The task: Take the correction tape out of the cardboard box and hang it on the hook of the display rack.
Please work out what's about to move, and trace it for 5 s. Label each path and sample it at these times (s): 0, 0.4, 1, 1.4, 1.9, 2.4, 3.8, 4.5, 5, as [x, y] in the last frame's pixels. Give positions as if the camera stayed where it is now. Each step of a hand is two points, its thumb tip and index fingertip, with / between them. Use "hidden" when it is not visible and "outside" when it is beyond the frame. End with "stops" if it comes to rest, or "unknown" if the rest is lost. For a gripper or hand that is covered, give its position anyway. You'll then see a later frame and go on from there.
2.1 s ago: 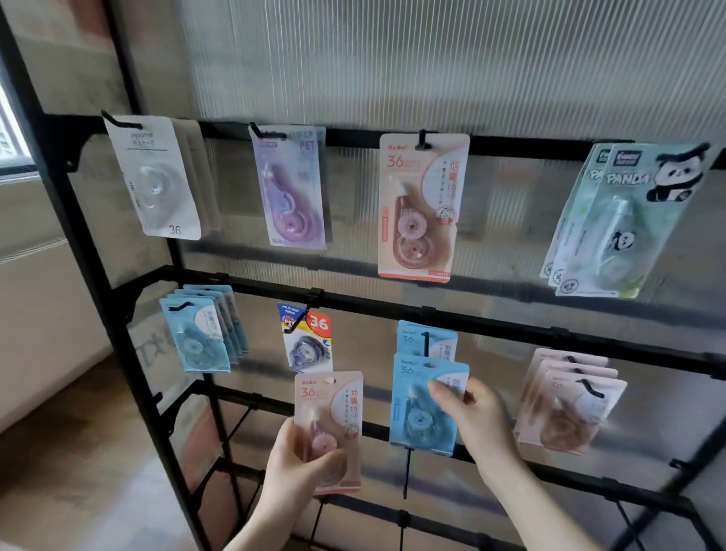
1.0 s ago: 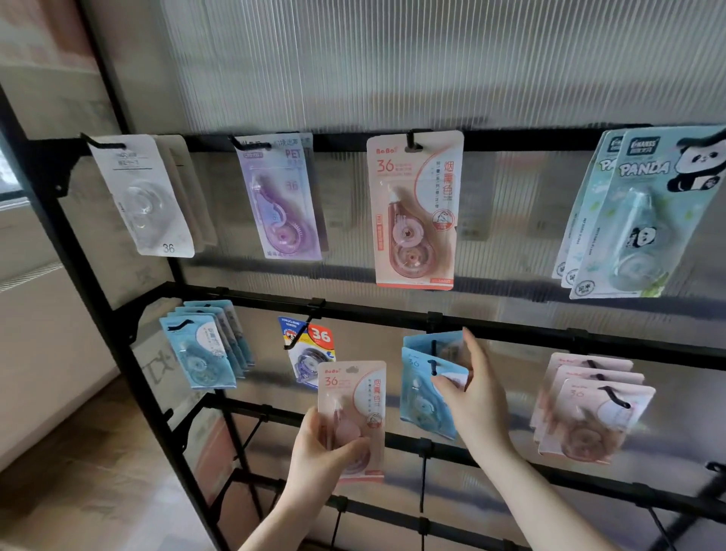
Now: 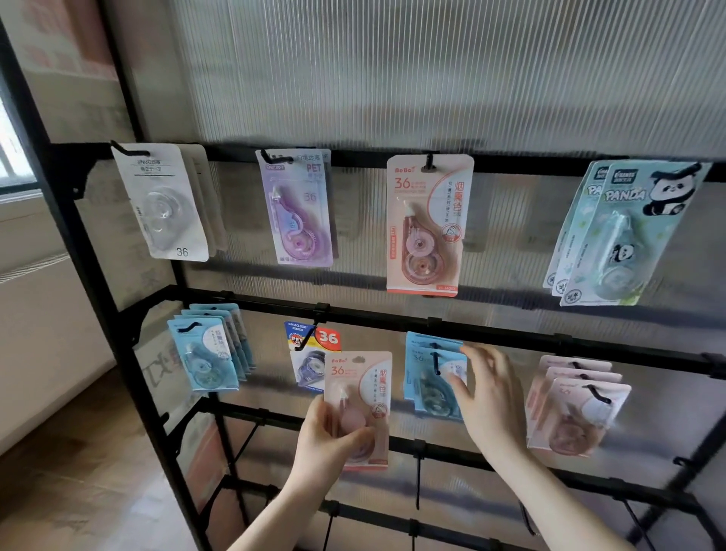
pink correction tape pack: [357, 409] [368, 416] [447, 432] [558, 451] [585, 461] [574, 455] [566, 422] stops
left hand: [369, 437]/[351, 410] [376, 451]/[356, 417] [465, 483]/[440, 447] [607, 506]/[570, 470] [645, 502]/[603, 472] [616, 482]/[582, 461] [543, 450]/[515, 418] [392, 542]/[367, 495] outside
right hand: [452, 381]/[462, 354] [485, 396]/[496, 365] [631, 459]/[644, 426] [714, 469]/[721, 431] [721, 469]/[722, 429] [713, 460]/[713, 422] [712, 482]/[701, 442] [509, 515]/[512, 474] outside

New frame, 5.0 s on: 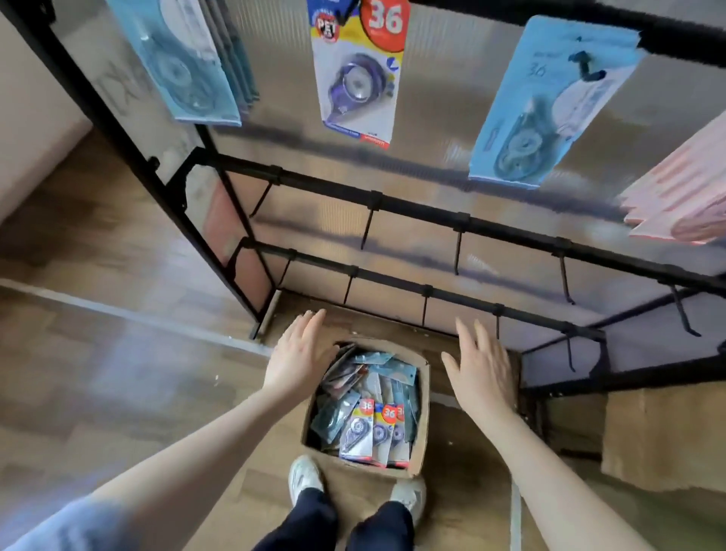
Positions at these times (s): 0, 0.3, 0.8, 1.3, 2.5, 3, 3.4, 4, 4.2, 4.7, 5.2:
red, blue and white 36 correction tape pack: [358, 429] [358, 429] [358, 429] [358, 429] [360, 423] [362, 428] [355, 425] [358, 414] [358, 398] [363, 335] [375, 249]
red, blue and white 36 correction tape pack: [385, 434] [385, 434] [385, 434] [385, 434] [387, 426] [391, 413] [384, 418] [386, 408] [389, 390] [405, 328] [437, 242]
left hand: [335, 341]/[318, 305] [341, 384]/[327, 358] [359, 421]/[350, 391] [362, 420]/[364, 387] [360, 425]/[361, 395] [355, 443]/[355, 414] [356, 429]/[342, 403] [356, 414]/[356, 407] [357, 398]/[357, 391] [362, 332]/[359, 326] [370, 245]/[363, 237]
right hand: [444, 348]/[461, 314] [426, 382]/[436, 354] [408, 415]/[414, 393] [401, 442]/[406, 420] [400, 418]/[404, 416] [406, 405]/[409, 406] [391, 411]/[397, 409] [385, 401]/[390, 397] [390, 382]/[395, 379] [407, 319]/[412, 320] [438, 229]/[442, 230]

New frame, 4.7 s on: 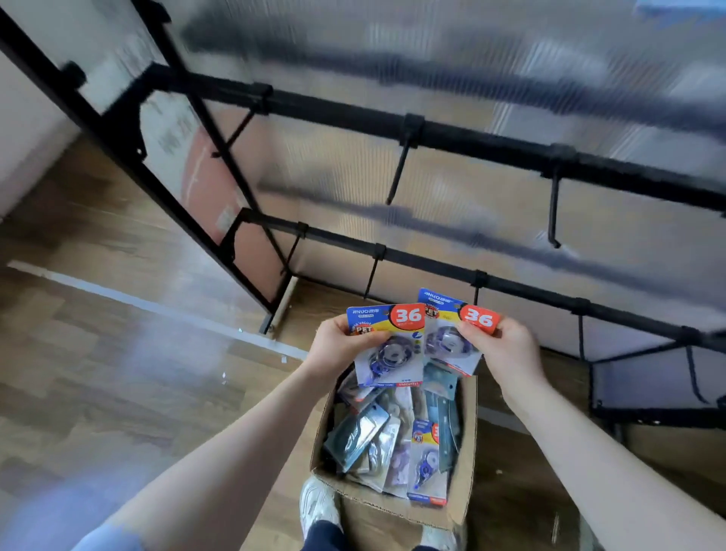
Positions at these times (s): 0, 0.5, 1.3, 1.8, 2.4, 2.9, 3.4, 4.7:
red, blue and white 36 correction tape pack: [388, 345] [411, 176] hidden hidden hidden hidden hidden hidden
red, blue and white 36 correction tape pack: [454, 334] [543, 173] outside hidden hidden hidden hidden outside
left hand: [388, 338]/[384, 328] [402, 179]/[389, 167] unknown
right hand: [456, 321]/[464, 323] [547, 146]/[561, 141] unknown

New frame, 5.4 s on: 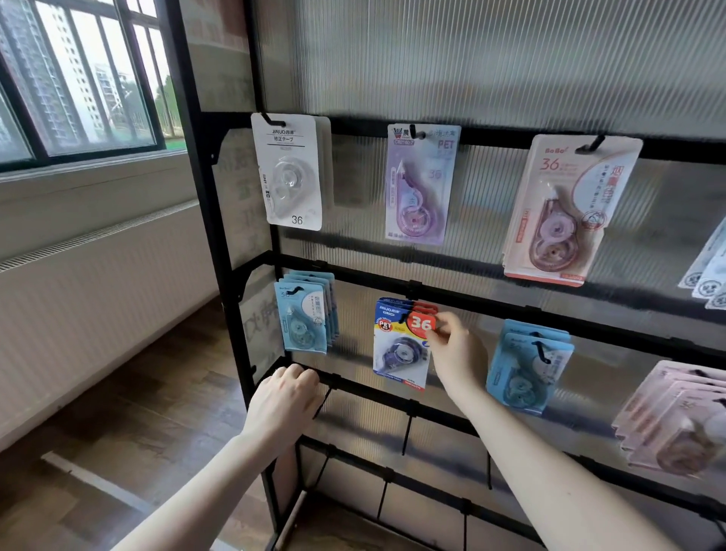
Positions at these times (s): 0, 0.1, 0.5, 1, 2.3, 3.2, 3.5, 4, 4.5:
left hand: [315, 401]/[307, 399] [316, 409]/[309, 399] [345, 441]/[341, 404] [423, 500]/[414, 453] outside outside outside outside outside
right hand: [430, 328]/[434, 319] [440, 337]/[446, 323] [475, 406]/[486, 386] [536, 541]/[544, 510] outside outside outside outside outside

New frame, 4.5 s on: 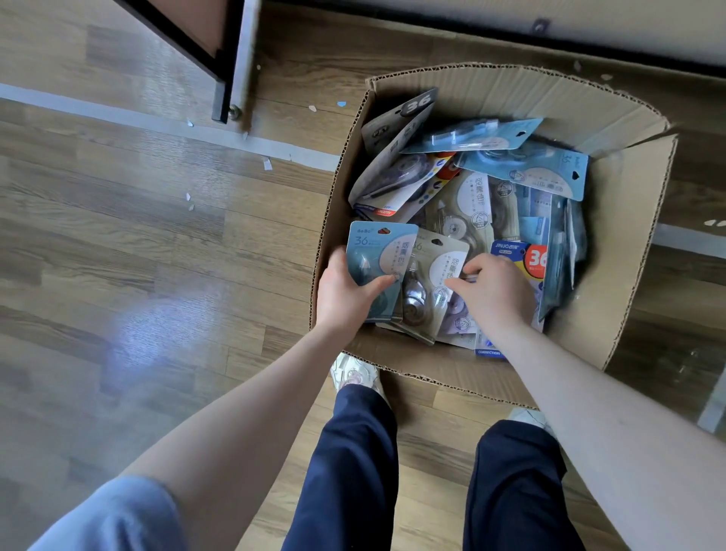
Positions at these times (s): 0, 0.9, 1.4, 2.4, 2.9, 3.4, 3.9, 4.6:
blue correction tape pack: [378, 269] [379, 261] [405, 203] hidden hidden hidden hidden hidden
beige correction tape pack: [428, 285] [463, 268] [598, 205] hidden hidden hidden hidden hidden
left hand: [392, 272]/[362, 254] [397, 266]/[362, 247] [436, 212]/[385, 171] unknown
right hand: [448, 276]/[463, 270] [462, 268]/[470, 258] [578, 203]/[601, 182] unknown

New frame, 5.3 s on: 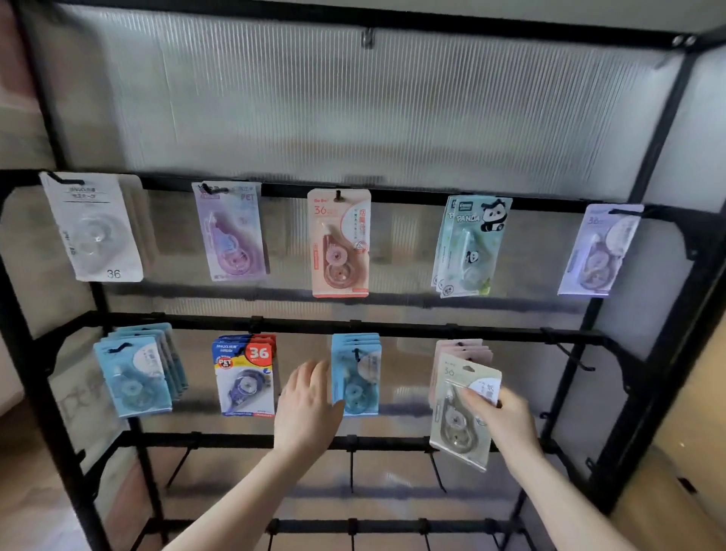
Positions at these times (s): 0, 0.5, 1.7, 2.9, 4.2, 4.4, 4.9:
beige correction tape pack: [464, 411] [521, 406] [541, 409] [534, 381] [534, 381] hidden hidden
left hand: [341, 408]/[329, 367] [432, 423]/[428, 382] [465, 419]/[462, 379] [425, 449]/[407, 406] [243, 525]/[229, 484] [254, 550]/[237, 505] outside
right hand: [462, 391]/[465, 392] [563, 375]/[561, 386] [585, 368]/[585, 368] [529, 352]/[528, 345] [344, 482]/[347, 450] [343, 505]/[345, 470] outside/[354, 536]

